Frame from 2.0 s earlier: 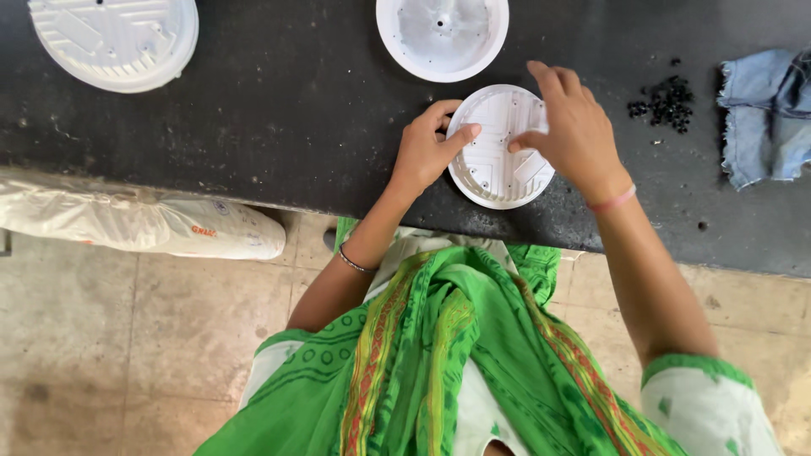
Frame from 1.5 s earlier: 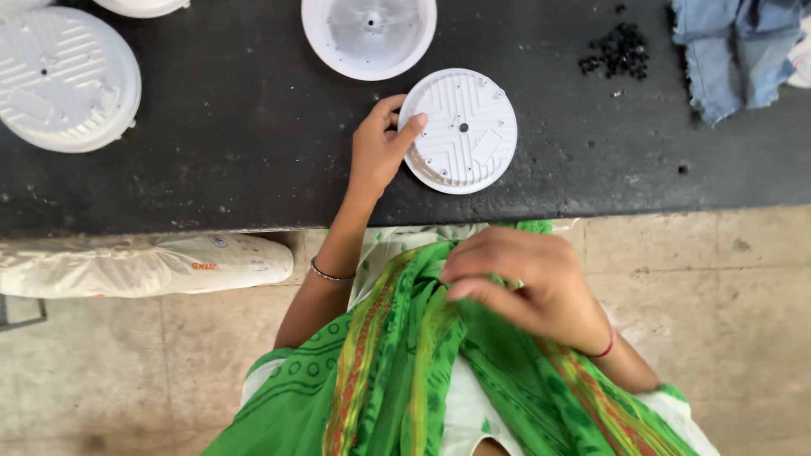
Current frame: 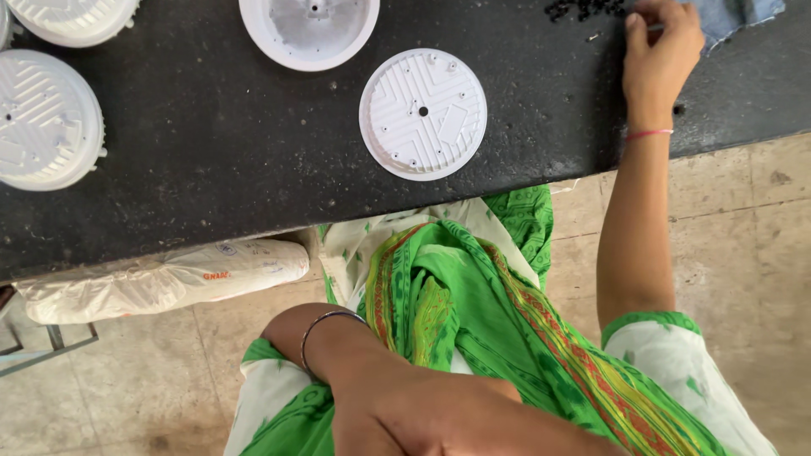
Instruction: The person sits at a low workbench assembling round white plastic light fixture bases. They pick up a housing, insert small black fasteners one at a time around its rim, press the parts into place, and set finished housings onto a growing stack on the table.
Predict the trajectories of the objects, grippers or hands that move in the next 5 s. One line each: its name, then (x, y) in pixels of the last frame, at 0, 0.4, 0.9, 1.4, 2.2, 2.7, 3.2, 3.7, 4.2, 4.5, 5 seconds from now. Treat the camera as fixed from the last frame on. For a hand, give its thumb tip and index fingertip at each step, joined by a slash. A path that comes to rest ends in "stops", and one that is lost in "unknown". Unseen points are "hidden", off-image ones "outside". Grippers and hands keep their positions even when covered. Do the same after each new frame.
small silver screw: (593, 37) hidden hidden hidden (455, 60) (454, 59) (453, 58) (450, 58) (437, 49) stops
left hand: outside outside/(584, 451) (349, 180)/(390, 168) (352, 141)/(349, 134) (364, 139)/(355, 131) stops
right hand: (638, 26)/(641, 11) (603, 49)/(608, 39) (622, 43)/(616, 34) (589, 32)/(588, 26) (464, 55)/(462, 46) (462, 57)/(456, 46) (464, 58)/(458, 44) (461, 59)/(452, 47) (449, 49)/(443, 37) (444, 48)/(440, 36) (442, 51)/(436, 40)

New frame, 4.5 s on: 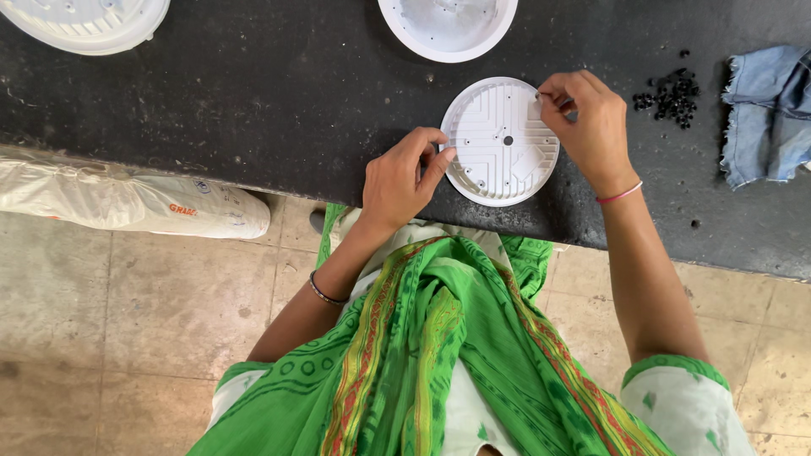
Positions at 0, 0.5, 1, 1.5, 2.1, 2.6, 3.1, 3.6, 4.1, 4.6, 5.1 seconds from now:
small silver screw: (539, 96) (539, 97) (540, 98) (470, 172) hidden hidden hidden hidden hidden hidden hidden
left hand: (451, 151)/(441, 142) (452, 152)/(441, 143) (452, 152)/(442, 143) (450, 153)/(442, 141) outside outside outside outside (345, 127)/(403, 153) (427, 145)/(442, 155) (431, 149)/(447, 159)
right hand: (544, 99)/(548, 87) (544, 101)/(545, 90) (547, 99)/(550, 92) (479, 178)/(478, 167) (477, 179)/(475, 168) (477, 176)/(475, 168) (479, 177)/(477, 167) (479, 178)/(476, 171) (479, 179)/(477, 174) (480, 178)/(476, 169) (506, 181)/(505, 167)

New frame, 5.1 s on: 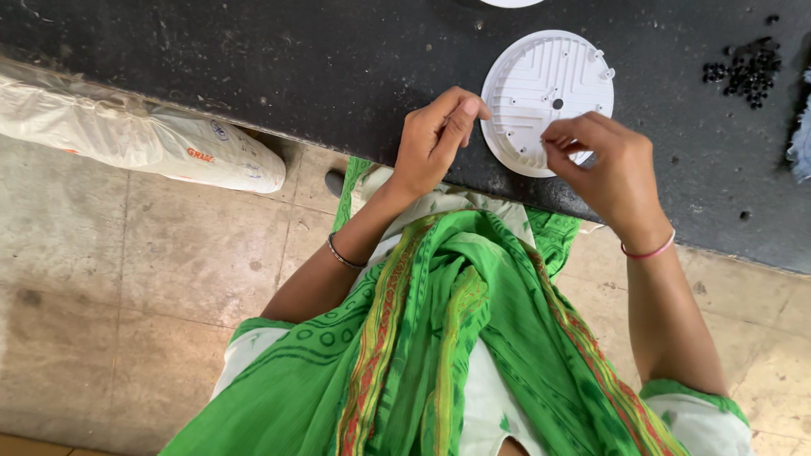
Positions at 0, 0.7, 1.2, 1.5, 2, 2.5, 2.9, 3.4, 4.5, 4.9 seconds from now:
round white plastic housing: (547, 104) (547, 104) (547, 104) (547, 104) (547, 104) (547, 104) (539, 120) (491, 135) hidden hidden
small silver screw: hidden (522, 154) hidden hidden hidden hidden (715, 130) stops
left hand: (470, 102)/(485, 117) (477, 108)/(487, 119) (479, 111)/(488, 122) (475, 110)/(484, 121) (455, 113)/(464, 124) (479, 121)/(480, 122) (435, 186)/(437, 191) (431, 169)/(443, 156) (472, 98)/(458, 57) (475, 98)/(462, 58)
right hand: (547, 147)/(548, 132) (530, 159)/(530, 148) (531, 159)/(528, 150) (528, 158)/(524, 151) (574, 142)/(581, 128) (675, 120)/(679, 113) (588, 89)/(589, 83) (574, 129)/(559, 118) unknown

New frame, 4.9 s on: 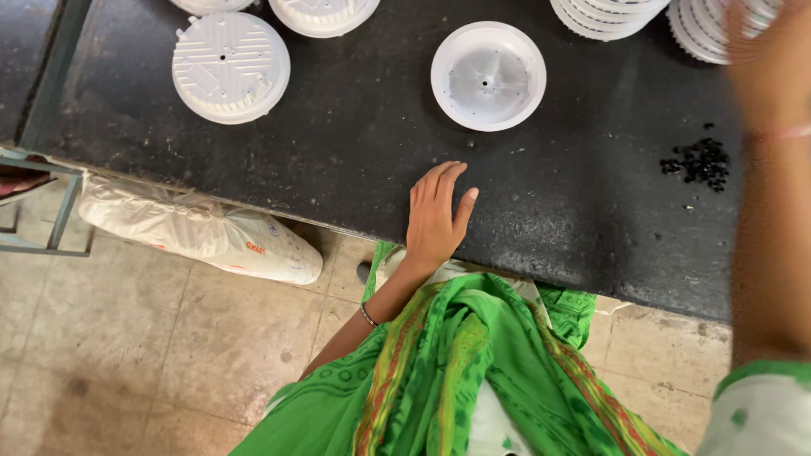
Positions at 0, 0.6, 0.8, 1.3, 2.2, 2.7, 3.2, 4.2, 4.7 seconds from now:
round white plastic housing: (488, 77) (496, 77) (549, 116) (543, 198) (533, 194) (534, 195) (538, 193) (544, 192) (546, 192)
small black grommet: hidden hidden hidden hidden hidden hidden (630, 194) (556, 192) (556, 191)
left hand: (474, 192)/(462, 165) (467, 192)/(456, 168) (451, 165)/(448, 143) (500, 181)/(512, 165) (492, 180)/(504, 161) (493, 178)/(506, 161) (499, 177)/(509, 161) (516, 187)/(513, 159) (516, 184)/(515, 159)
right hand: (702, 36)/(698, 19) (502, 128)/(501, 114) (595, 146)/(589, 137) (611, 201)/(595, 191) (673, 179)/(676, 171) (666, 170)/(669, 162) (634, 200)/(638, 194) (561, 196)/(559, 183) (560, 195)/(556, 181)

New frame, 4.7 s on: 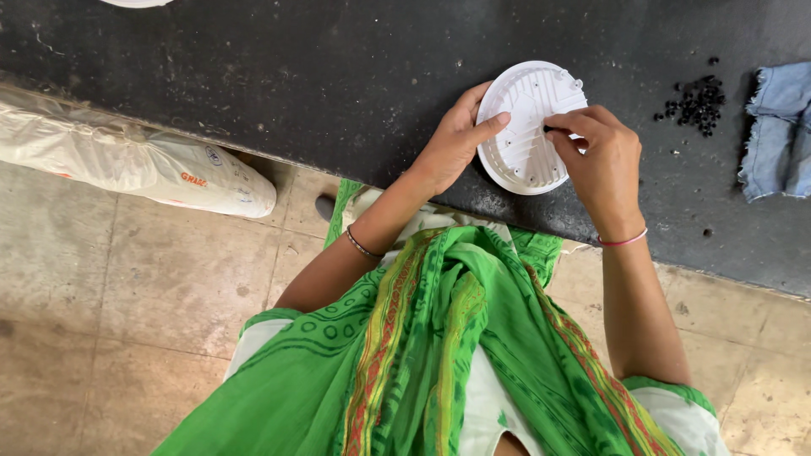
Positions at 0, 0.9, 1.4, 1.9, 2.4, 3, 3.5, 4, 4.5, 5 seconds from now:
small silver screw: (675, 152) (675, 152) (675, 152) (675, 152) (675, 152) hidden hidden (578, 87) stops
small black grommet: (547, 128) (544, 128) (539, 129) (535, 129) (530, 130) (539, 131) stops
left hand: (504, 117)/(503, 86) (504, 128)/(499, 86) (505, 127)/(499, 84) (494, 129)/(490, 85) (491, 131)/(490, 88) (499, 131)/(496, 90) (502, 131)/(500, 89) stops
right hand: (551, 133)/(549, 117) (552, 135)/(586, 39) (544, 138)/(560, 48) (528, 131)/(545, 39) (673, 163)/(683, 161) (668, 164)/(673, 164) (652, 125)/(651, 119) (587, 87)/(588, 80) stops

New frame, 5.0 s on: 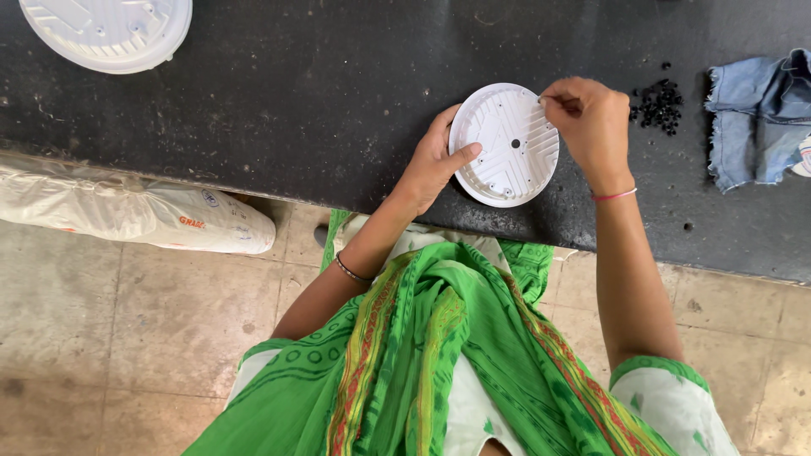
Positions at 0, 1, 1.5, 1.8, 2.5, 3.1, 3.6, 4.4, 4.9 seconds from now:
round white plastic housing: (504, 144) (504, 144) (504, 145) (505, 146) (504, 144) (503, 145) (504, 147) (506, 145) (514, 130)
small silver screw: (542, 99) (540, 101) (542, 99) (529, 94) (526, 91) (526, 94) (525, 94) (526, 93) (539, 80)
small black grommet: (516, 143) (515, 143) (514, 144) (515, 145) (516, 143) (515, 144) (516, 144) (517, 142) (525, 129)
left hand: (480, 147)/(470, 108) (479, 148)/(469, 110) (480, 148)/(470, 110) (480, 149)/(470, 110) (481, 147)/(471, 108) (481, 149)/(470, 111) (481, 149)/(469, 111) (482, 146)/(470, 109) (491, 129)/(480, 92)
right hand: (548, 99)/(547, 91) (546, 103)/(545, 93) (547, 102)/(550, 91) (538, 98)/(540, 89) (532, 96)/(531, 88) (535, 97)/(532, 86) (534, 100)/(533, 95) (537, 97)/(538, 94) (549, 86)/(551, 82)

